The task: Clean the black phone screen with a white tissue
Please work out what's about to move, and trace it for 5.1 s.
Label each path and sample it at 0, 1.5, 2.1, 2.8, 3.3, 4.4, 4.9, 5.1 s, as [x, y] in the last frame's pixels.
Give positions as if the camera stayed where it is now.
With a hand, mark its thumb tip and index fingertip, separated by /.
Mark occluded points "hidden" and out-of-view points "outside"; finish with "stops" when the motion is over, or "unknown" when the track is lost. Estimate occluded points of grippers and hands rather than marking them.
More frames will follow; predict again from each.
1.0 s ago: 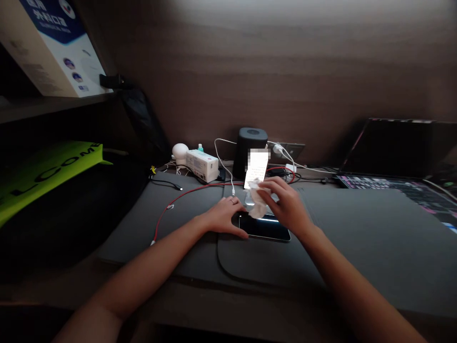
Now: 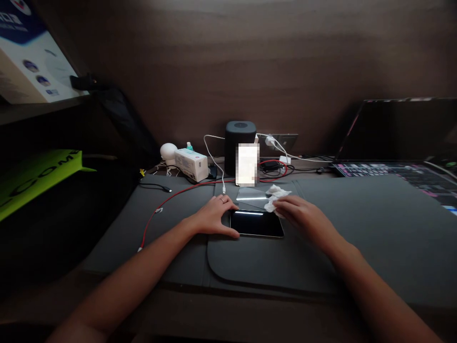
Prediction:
crumpled white tissue: [276, 196] [306, 196] stops
small white tissue: hidden [251, 214] [243, 218] [252, 216] [266, 224] [264, 226] [266, 218] [262, 220]
right hand: [276, 208]/[269, 208] [258, 217]/[257, 223] [244, 235]/[233, 224] [252, 228]/[244, 223] [270, 230]/[273, 239] [266, 226]/[265, 230] [266, 224]/[257, 223] [265, 222]/[258, 221]

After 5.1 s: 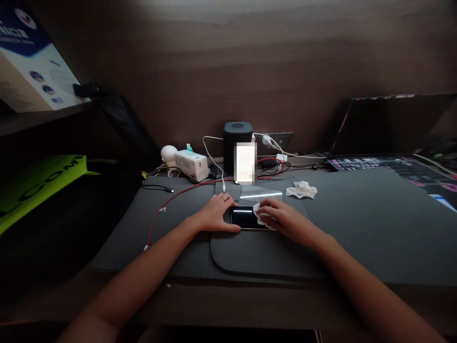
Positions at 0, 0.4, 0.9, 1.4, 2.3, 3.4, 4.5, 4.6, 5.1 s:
small white tissue: [261, 214] [265, 208] [258, 213] [260, 208] [236, 215] [239, 205] [244, 216] [241, 222] [248, 212]
right hand: [263, 216]/[257, 216] [264, 213]/[259, 206] [259, 219]/[260, 224] [261, 215]/[259, 218] [241, 232]/[232, 228] [243, 227]/[232, 214] [243, 218]/[239, 220] [242, 224]/[239, 227] [250, 216]/[244, 218]

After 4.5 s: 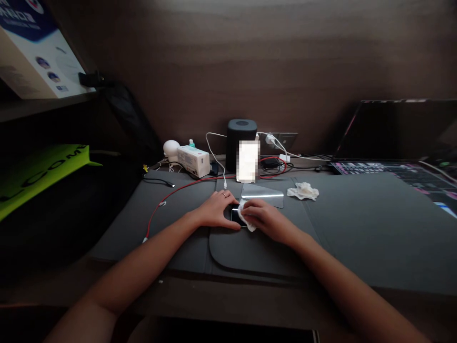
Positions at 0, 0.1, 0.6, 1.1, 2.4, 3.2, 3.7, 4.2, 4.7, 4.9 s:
small white tissue: [245, 214] [241, 221] [249, 211] [258, 215] [252, 223] [258, 219] [262, 218] [266, 219] [261, 217] [266, 219]
right hand: [244, 217]/[240, 219] [243, 223]/[239, 226] [251, 215]/[244, 217] [257, 217]/[256, 222] [253, 222]/[250, 226] [257, 218]/[256, 221] [261, 217]/[263, 223] stops

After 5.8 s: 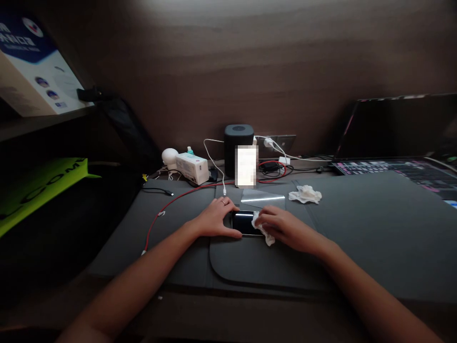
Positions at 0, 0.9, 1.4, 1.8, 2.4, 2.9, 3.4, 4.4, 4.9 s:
small white tissue: [261, 227] [265, 222] [267, 215] [270, 223] [259, 221] [266, 219] [259, 221] [249, 225] [258, 221]
right hand: [264, 223]/[259, 227] [268, 224]/[267, 229] [265, 219]/[261, 219] [266, 226]/[269, 232] [262, 225]/[261, 228] [269, 225]/[265, 226] [270, 225]/[264, 226] [253, 226]/[243, 217] [255, 220]/[247, 217]

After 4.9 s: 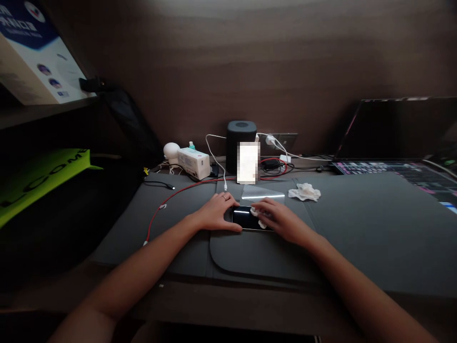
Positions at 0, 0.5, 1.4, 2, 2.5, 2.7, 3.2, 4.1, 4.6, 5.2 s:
small white tissue: [258, 216] [246, 223] [238, 218] [240, 216] [233, 217] [241, 216] [243, 222] [245, 217] [247, 219] [258, 215]
right hand: [255, 216]/[247, 213] [250, 222]/[241, 220] [246, 223]/[234, 219] [246, 224]/[233, 221] [246, 228]/[233, 225] [248, 224]/[236, 222] [249, 226]/[239, 227] [252, 221]/[241, 220] [254, 222]/[245, 223] [259, 217]/[253, 217]

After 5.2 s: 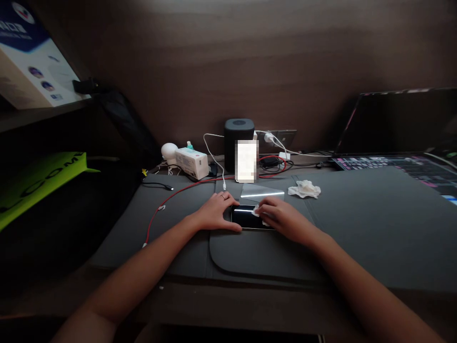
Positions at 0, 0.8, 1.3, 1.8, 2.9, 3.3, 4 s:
small white tissue: [258, 213] [254, 220] [264, 212] [252, 220] [262, 214] [258, 216] [255, 218]

